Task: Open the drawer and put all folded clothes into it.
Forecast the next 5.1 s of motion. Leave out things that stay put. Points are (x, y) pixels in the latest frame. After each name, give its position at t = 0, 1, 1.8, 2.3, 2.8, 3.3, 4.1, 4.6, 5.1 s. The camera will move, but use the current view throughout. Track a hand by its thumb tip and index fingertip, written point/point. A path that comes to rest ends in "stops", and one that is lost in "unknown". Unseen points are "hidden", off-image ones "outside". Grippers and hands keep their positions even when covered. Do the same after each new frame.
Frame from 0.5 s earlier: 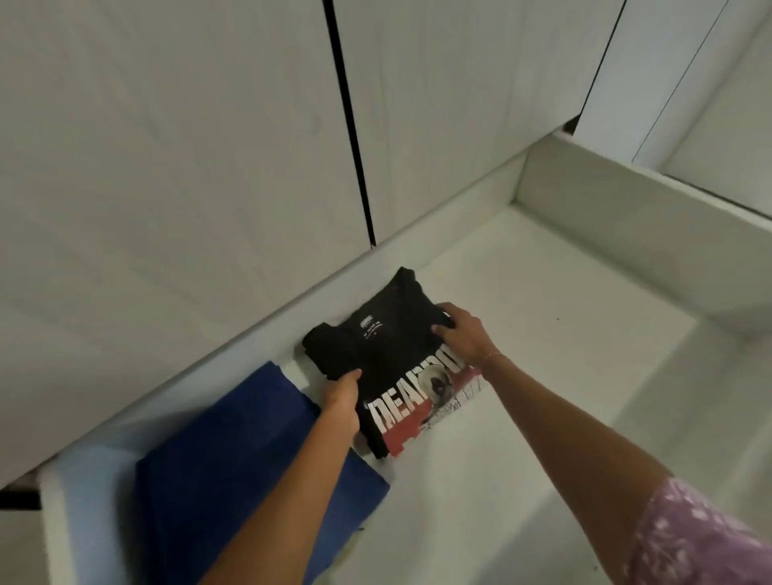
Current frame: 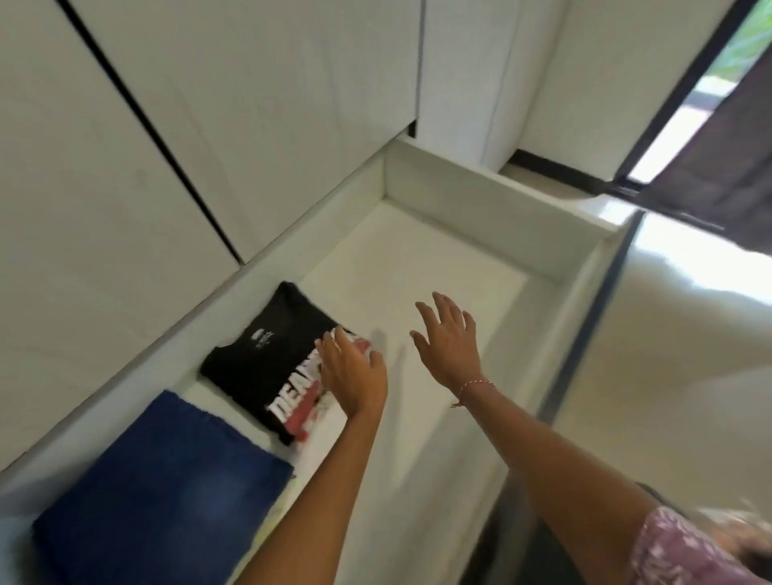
stack of folded shirts with purple plaid top: hidden outside (711, 582) (667, 324) (413, 278) (379, 298) (362, 241) stops
wide white drawer with black handle: (380, 404) (380, 404) (380, 404) (380, 404) (380, 404) (380, 404) (373, 464) (325, 447) (285, 388)
left hand: (369, 349)/(335, 326) outside outside (754, 302)/(719, 319) (384, 246)/(380, 271) (353, 267)/(318, 290) outside/(478, 516) outside/(396, 511) (332, 515)/(309, 431)
right hand: (415, 329)/(420, 302) outside unknown

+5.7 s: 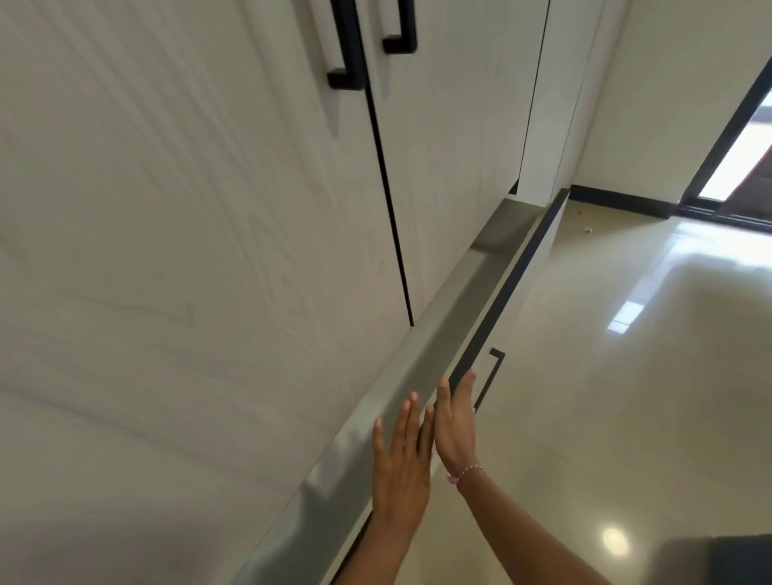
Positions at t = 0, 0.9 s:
wide white drawer with black handle: (434, 368) (407, 387)
left hand: (426, 481)/(411, 398) (372, 452)/(379, 406)
right hand: (440, 373)/(464, 359) (419, 325)/(398, 338)

